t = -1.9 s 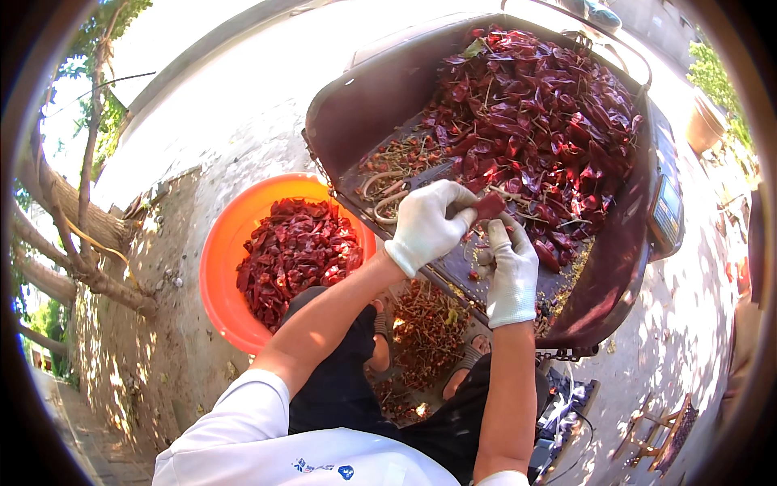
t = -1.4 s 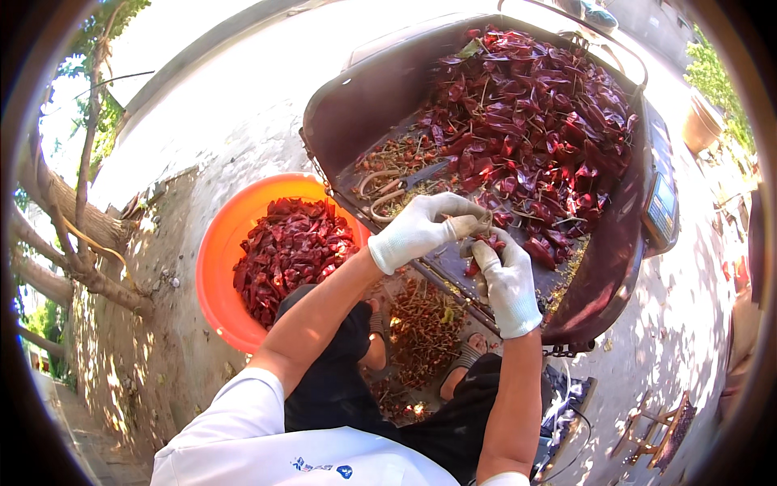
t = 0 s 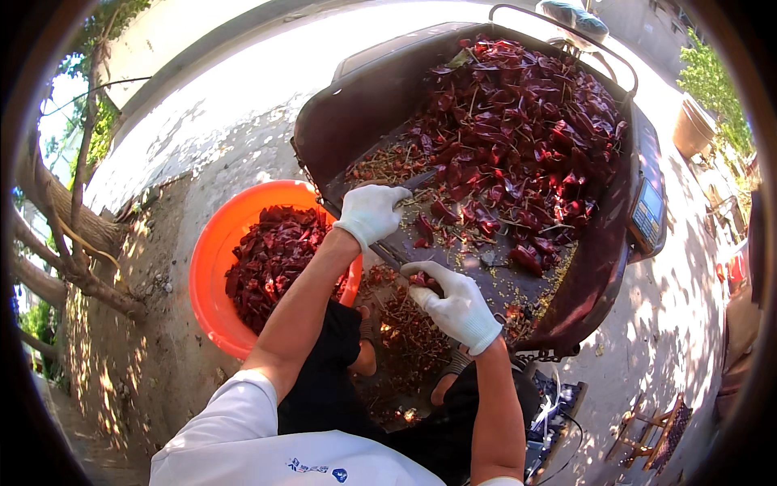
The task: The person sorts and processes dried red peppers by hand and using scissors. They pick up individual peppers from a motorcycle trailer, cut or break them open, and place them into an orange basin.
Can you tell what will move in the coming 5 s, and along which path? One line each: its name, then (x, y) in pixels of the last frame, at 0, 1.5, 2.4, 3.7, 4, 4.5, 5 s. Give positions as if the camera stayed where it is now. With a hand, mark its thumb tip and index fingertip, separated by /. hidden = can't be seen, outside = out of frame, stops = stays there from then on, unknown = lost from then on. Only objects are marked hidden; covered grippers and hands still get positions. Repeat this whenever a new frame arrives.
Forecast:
handful of dried red peppers: (424, 282) (471, 257) (456, 263) (484, 258) (485, 258) (483, 247) (468, 264)
left hand: (401, 210)/(406, 195) (454, 246)/(460, 229) (439, 202)/(435, 193) (427, 221)/(427, 211) (436, 221)/(442, 199) (457, 253)/(466, 225) (458, 249)/(461, 236)
right hand: (413, 290)/(409, 269) (459, 260)/(469, 239) (436, 256)/(436, 245) (466, 249)/(471, 238) (473, 244)/(475, 234) (466, 242)/(473, 229) (455, 258)/(464, 240)

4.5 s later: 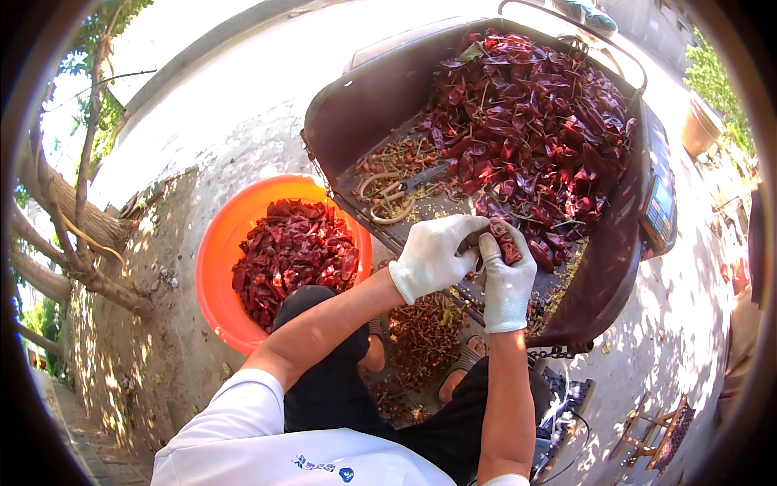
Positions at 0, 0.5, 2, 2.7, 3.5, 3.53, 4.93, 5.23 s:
scissors with tan handles: (404, 186) (404, 186) (404, 186) (404, 186) (404, 187) (404, 185) (441, 170) (440, 190)
handful of dried red peppers: (501, 243) (486, 260) (483, 250) (480, 250) (487, 248) (487, 248) (495, 249) (495, 248)
left hand: (475, 248)/(485, 220) (477, 244)/(480, 231) (475, 244)/(474, 228) (455, 218)/(457, 212) (395, 206)/(390, 186) (394, 207)/(389, 187) (440, 213)/(443, 175) (454, 226)/(459, 191)
right hand: (485, 237)/(491, 224) (472, 253)/(482, 235) (476, 241)/(475, 240) (474, 242)/(481, 234) (485, 238)/(484, 237) (485, 238)/(483, 237) (494, 237)/(491, 233) (496, 235)/(490, 229)

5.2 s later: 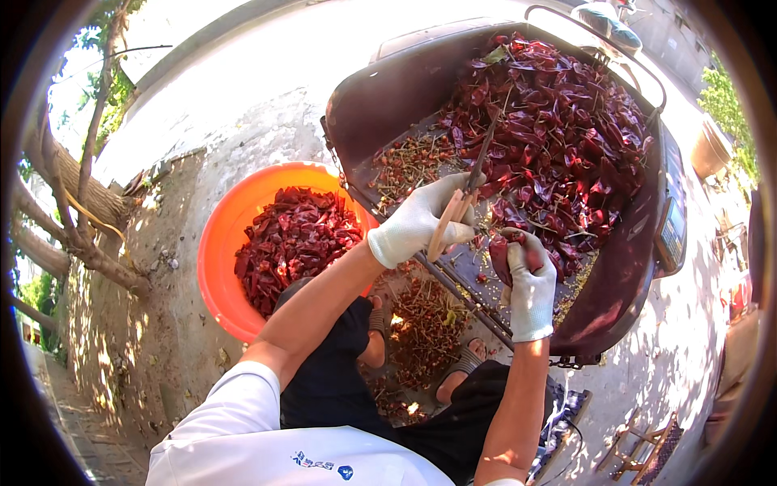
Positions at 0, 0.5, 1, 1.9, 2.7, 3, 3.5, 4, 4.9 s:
scissors with tan handles: (467, 192) (469, 238) (461, 241) (452, 247) (470, 234) (477, 222) (491, 244) (474, 218) (433, 203)
handful of dried red peppers: (511, 254) (527, 257) (524, 258) (516, 262) (528, 260) (505, 261) (494, 273) (483, 273) (510, 254)
left hand: (475, 229)/(480, 193) (450, 250)/(468, 226) (431, 257)/(454, 232) (433, 260)/(451, 239) (483, 253)/(486, 235) (489, 242)/(489, 226) (476, 256)/(484, 237) (464, 233)/(458, 220) (515, 254)/(507, 222)
right hand: (514, 241)/(507, 235) (530, 241)/(526, 238) (524, 245)/(525, 242) (515, 248)/(516, 243) (533, 243)/(529, 238) (504, 247)/(500, 243) (488, 255)/(481, 256) (477, 266)/(475, 261) (509, 236)/(501, 238)

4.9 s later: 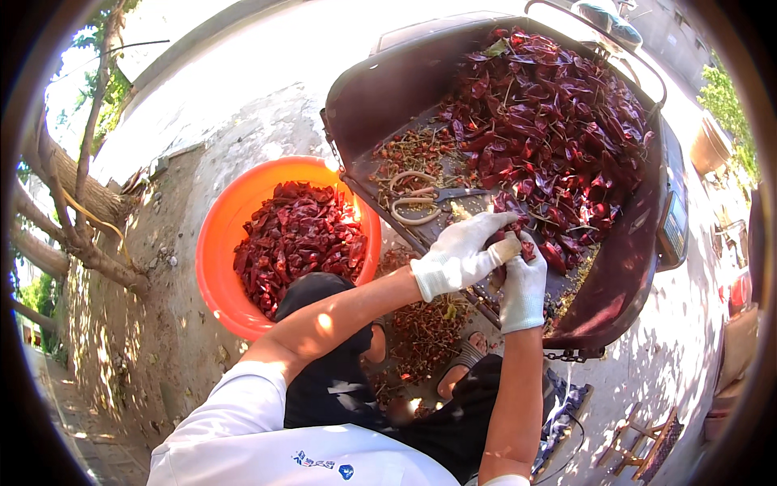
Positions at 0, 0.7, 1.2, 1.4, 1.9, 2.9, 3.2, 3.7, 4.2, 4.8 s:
handful of dried red peppers: (512, 247) (499, 235) (494, 238) stops
left hand: (518, 247)/(510, 215) (507, 248)/(511, 211) stops
right hand: (512, 229)/(503, 231) (527, 217)/(500, 208) (518, 218)/(496, 212) stops

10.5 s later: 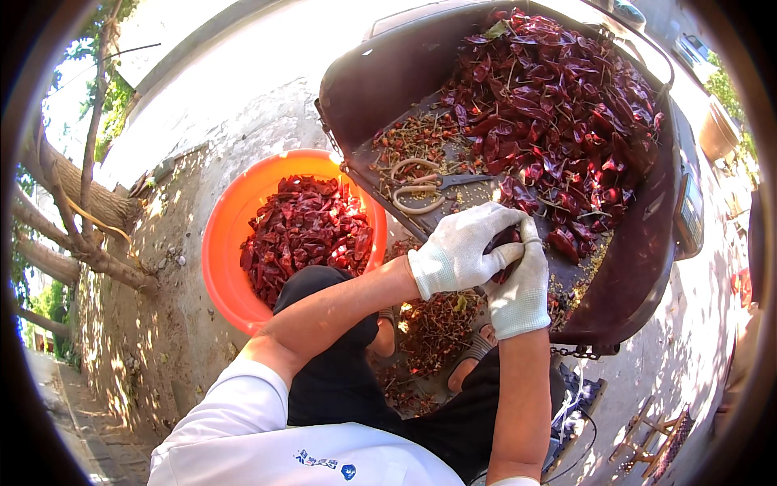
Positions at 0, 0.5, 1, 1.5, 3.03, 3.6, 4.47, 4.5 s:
handful of dried red peppers: (505, 242) (504, 243) (505, 243) (501, 240) (367, 180) hidden hidden hidden
left hand: (516, 252)/(521, 216) (515, 250)/(519, 216) (514, 251)/(520, 217) (512, 247)/(517, 214) (364, 189)/(367, 169) (509, 198)/(526, 185) (498, 214)/(511, 197) (498, 214)/(509, 196)
right hand: (530, 216)/(507, 213) (529, 216)/(508, 214) (530, 217)/(508, 213) (526, 216)/(501, 213) (420, 222)/(418, 217) (459, 213)/(449, 220) (509, 202)/(518, 201) (513, 203)/(519, 203)

